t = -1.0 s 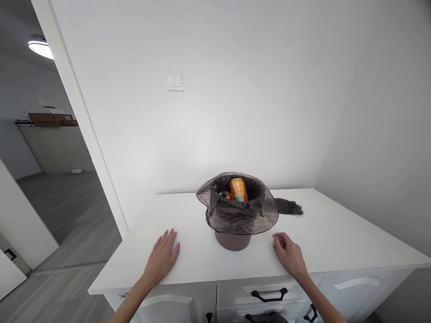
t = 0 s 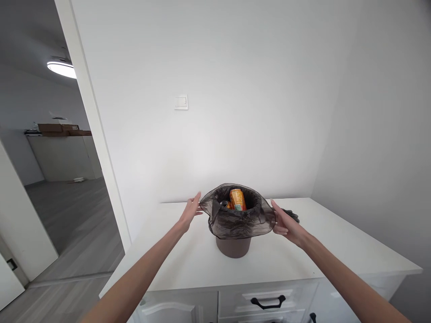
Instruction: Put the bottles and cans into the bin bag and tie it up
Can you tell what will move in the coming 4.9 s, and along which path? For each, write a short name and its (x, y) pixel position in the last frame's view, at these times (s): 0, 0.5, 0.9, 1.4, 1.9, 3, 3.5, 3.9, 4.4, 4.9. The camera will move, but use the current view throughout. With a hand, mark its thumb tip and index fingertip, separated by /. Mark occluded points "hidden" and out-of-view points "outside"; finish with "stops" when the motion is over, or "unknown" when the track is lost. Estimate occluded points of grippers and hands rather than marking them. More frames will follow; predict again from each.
dark bin bag with bottles and cans: (237, 214) (238, 202) (238, 193) (236, 190) (239, 189) (239, 182) (239, 156) (219, 223) (225, 322) outside
left hand: (200, 194)/(201, 201) (218, 178)/(214, 173) (220, 166)/(218, 165) (207, 160)/(207, 161) unknown
right hand: (271, 205)/(271, 216) (265, 182)/(262, 184) (260, 177)/(256, 177) (270, 169)/(266, 170) (255, 165)/(257, 167) (262, 146)/(267, 151) unknown

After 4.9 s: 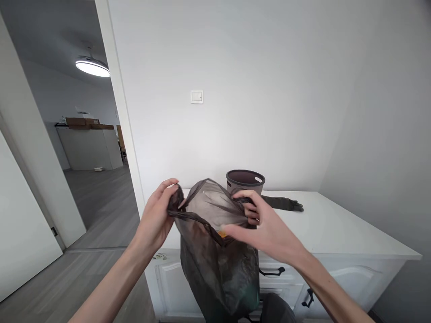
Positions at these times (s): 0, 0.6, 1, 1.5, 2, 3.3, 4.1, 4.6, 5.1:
dark bin bag with bottles and cans: (219, 256) (221, 276) (214, 273) (221, 260) (227, 218) (213, 205) (214, 213) (212, 219) (213, 221)
left hand: (180, 186)/(175, 184) (195, 208)/(183, 196) (197, 197)/(209, 195) (188, 191)/(185, 196) (197, 170)/(195, 174) (197, 163)/(195, 167) (192, 185)/(188, 197) (210, 205)/(207, 199) (224, 206)/(222, 207)
right hand: (231, 224)/(237, 203) (214, 220)/(209, 227) (201, 216)/(198, 205) (257, 189)/(249, 187) (268, 172)/(262, 170) (231, 207)/(231, 208) (246, 190)/(241, 205) (232, 200)/(227, 202) (229, 204)/(217, 206)

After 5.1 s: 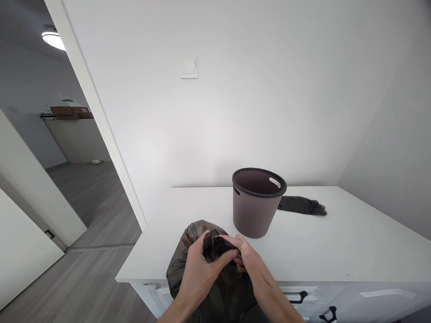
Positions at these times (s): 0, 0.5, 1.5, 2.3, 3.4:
dark bin bag with bottles and cans: (217, 274) (220, 278) (215, 271) (232, 284) (226, 283)
left hand: (235, 247)/(231, 243) (238, 241)/(232, 253) (271, 309)/(259, 243) (249, 264)/(255, 279) (241, 240)/(241, 257)
right hand: (243, 246)/(222, 237) (240, 251)/(231, 249) (245, 282)/(242, 250) unknown

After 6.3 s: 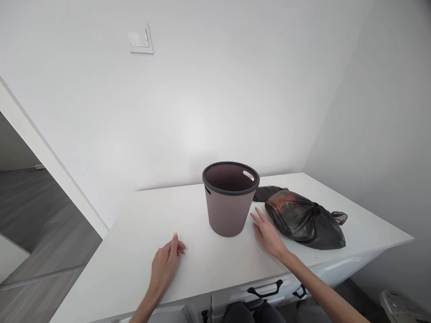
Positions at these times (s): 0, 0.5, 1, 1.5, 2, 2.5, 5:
empty dark bin liner: (267, 193) (267, 193) (267, 192) (261, 211) (263, 271) hidden hidden
left hand: (178, 236)/(185, 255) (183, 234)/(186, 254) (183, 238)/(185, 257) (184, 245)/(183, 264) (191, 255)/(190, 271) outside/(238, 316) outside/(247, 309)
right hand: (256, 226)/(249, 213) (246, 209)/(246, 198) (247, 213)/(245, 200) (248, 232)/(246, 221) (246, 293)/(238, 269) outside unknown

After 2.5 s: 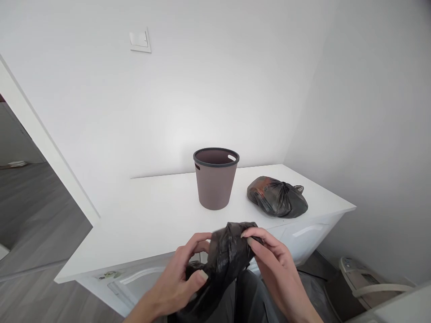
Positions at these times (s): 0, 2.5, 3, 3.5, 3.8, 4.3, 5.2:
empty dark bin liner: (222, 265) (237, 272) (224, 194) (220, 126) (208, 155) (212, 162) (214, 163)
left hand: (209, 270)/(213, 235) (196, 205)/(207, 180) unknown

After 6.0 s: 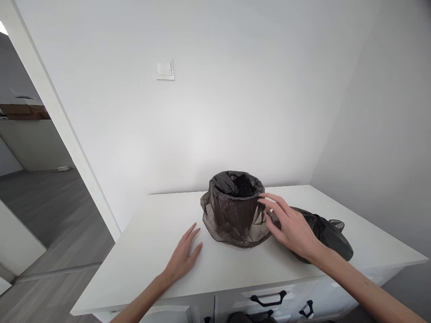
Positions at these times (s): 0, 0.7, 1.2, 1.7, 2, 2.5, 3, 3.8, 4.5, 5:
dark bin bag with bottles and cans: (327, 237) (327, 237) (327, 237) (327, 237) (327, 237) (327, 237) (327, 237) (327, 237) (327, 237) (312, 232)
mauve plastic waste bin: (236, 211) (239, 189) (253, 186) (263, 183) stops
empty dark bin liner: (236, 206) (239, 186) (253, 183) (264, 181) stops
left hand: (201, 245)/(203, 228) (199, 247)/(200, 238) (201, 248)/(202, 238) (202, 248)/(203, 237) (202, 252)/(203, 236) (193, 259)/(196, 239) (192, 258)/(192, 240) (191, 257)/(191, 239) (190, 253)/(189, 236) (190, 250)/(186, 236)
right hand: (269, 220)/(256, 206) (247, 186)/(253, 183) unknown

